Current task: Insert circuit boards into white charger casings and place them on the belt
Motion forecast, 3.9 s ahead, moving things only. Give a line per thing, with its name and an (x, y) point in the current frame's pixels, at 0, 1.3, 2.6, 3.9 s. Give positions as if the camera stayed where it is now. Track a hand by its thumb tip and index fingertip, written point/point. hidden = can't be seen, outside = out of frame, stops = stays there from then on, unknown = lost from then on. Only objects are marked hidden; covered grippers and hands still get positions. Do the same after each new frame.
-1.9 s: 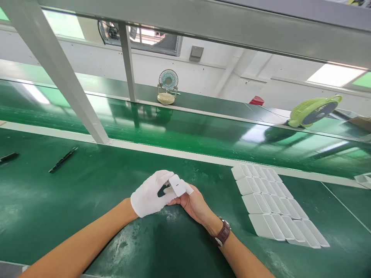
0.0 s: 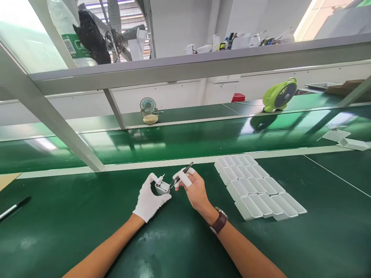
white charger casing with plug: (163, 187) (145, 196) (148, 198) (146, 194)
black tweezers: (181, 175) (180, 207) (178, 209) (185, 191)
left hand: (166, 190)/(154, 173) (145, 182)/(147, 185) (151, 185)/(146, 195) (141, 181)/(148, 184)
right hand: (177, 172)/(179, 173) (157, 199)/(151, 196) (152, 202)/(148, 202) (162, 191)/(161, 186)

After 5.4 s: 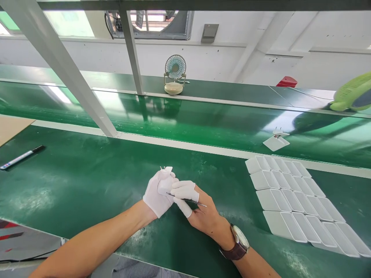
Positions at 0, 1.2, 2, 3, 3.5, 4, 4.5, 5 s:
white charger casing with plug: (166, 184) (158, 172) (175, 176) (173, 176) (174, 175) (169, 187) (170, 189) (176, 186)
black tweezers: (187, 199) (203, 185) (208, 170) (80, 166) (78, 156) (74, 155) stops
left hand: (170, 172)/(170, 176) (156, 156)/(169, 163) (181, 187)/(174, 158) (91, 154)/(91, 146) (79, 158)/(81, 151) (102, 157)/(103, 150) (160, 193)/(167, 172) (173, 186)/(176, 174)
right hand: (179, 197)/(172, 196) (191, 182)/(186, 177) (208, 176)/(205, 161) (174, 186)/(184, 161) (174, 185)/(177, 167) (173, 190)/(170, 174) (172, 194)/(166, 184) (180, 190)/(174, 185)

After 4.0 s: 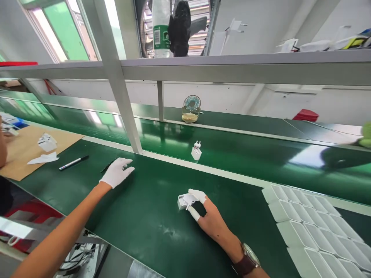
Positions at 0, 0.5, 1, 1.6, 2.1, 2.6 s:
white charger casing with plug: (186, 202) (187, 204) (192, 202) (195, 197) stops
left hand: (132, 168)/(132, 162) (177, 208)/(184, 189) (190, 202)/(193, 192) (191, 207)/(192, 184) (192, 205)/(193, 188) (189, 196)/(192, 187)
right hand: (190, 205)/(188, 190) (189, 209)/(184, 197) (196, 206)/(192, 199) (198, 195)/(194, 193) (203, 188)/(190, 203) (201, 189)/(193, 203)

